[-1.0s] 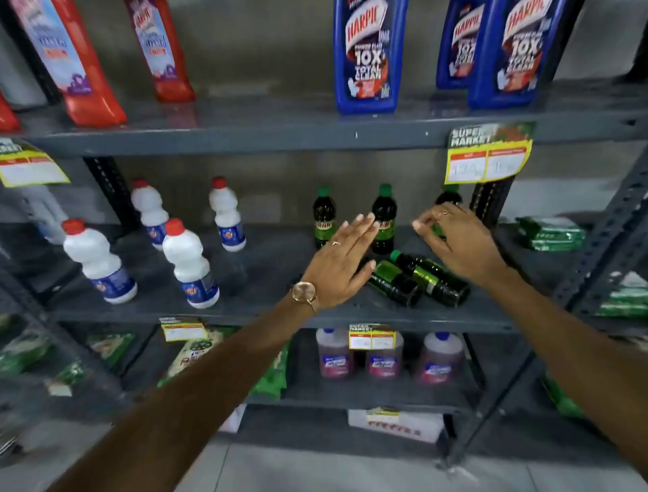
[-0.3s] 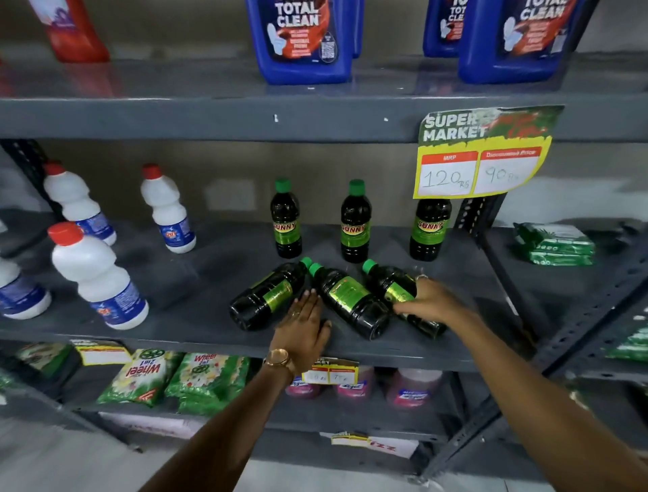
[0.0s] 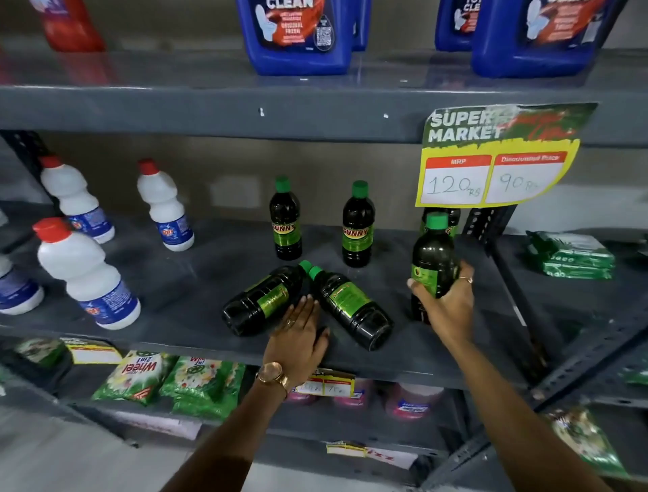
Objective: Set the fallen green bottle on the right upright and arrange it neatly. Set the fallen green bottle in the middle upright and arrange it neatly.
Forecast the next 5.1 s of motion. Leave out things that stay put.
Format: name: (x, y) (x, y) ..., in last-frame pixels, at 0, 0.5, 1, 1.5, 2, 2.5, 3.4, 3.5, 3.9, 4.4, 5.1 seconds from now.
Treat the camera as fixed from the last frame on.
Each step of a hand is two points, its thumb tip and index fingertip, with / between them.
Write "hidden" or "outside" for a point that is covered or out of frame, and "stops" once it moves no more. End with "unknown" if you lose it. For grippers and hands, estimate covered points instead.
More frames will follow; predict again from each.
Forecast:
dark Sunny bottle with green cap and label: (432, 267) (440, 273) (446, 270) (445, 272) (465, 322) (469, 327) stops
dark Sunny bottle with green cap and label: (349, 305) (349, 305) (349, 305) (349, 305) (349, 305) (349, 305) (348, 288) (354, 272) (362, 269) (363, 266) (363, 302)
left hand: (326, 326)/(316, 297) (325, 331)/(316, 303) (322, 326)/(314, 303) (322, 329)/(314, 305) (324, 330)/(314, 308) (325, 331)/(314, 309) (218, 302)/(214, 277) (220, 302)/(219, 275) stops
right hand: (411, 282)/(445, 263) (409, 300)/(443, 284) (406, 295)/(455, 285) (413, 304)/(449, 282) (427, 354)/(463, 340) (434, 361)/(498, 341) (331, 295)/(353, 290) (334, 277)/(362, 267) (340, 295)/(372, 275) (335, 294)/(367, 276) (329, 342)/(362, 320)

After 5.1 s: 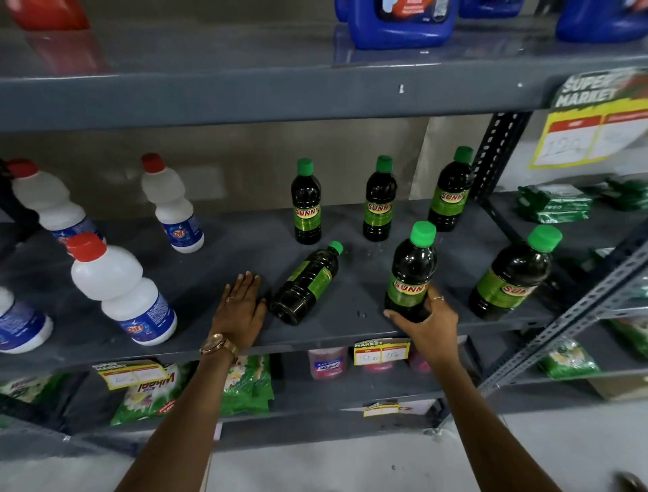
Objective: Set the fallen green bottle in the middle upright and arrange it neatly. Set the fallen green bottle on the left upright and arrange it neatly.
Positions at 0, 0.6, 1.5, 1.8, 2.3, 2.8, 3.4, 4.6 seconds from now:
dark Sunny bottle with green cap and label: (307, 283) (307, 283) (309, 285) (331, 257) (319, 250) (319, 250) (321, 271) (316, 290)
left hand: (261, 297)/(253, 272) (261, 299)/(256, 275) (257, 296)/(253, 272) (257, 294)/(253, 269) (257, 295)/(254, 269) (258, 295)/(253, 270) (259, 296)/(255, 272) (404, 393)/(395, 352)
right hand: (385, 314)/(409, 288) (398, 336)/(416, 298) (297, 267)/(315, 286) (310, 263)/(334, 257) (296, 285)/(323, 256) (288, 277)/(333, 259) (302, 316)/(323, 289) (465, 333)/(504, 319)

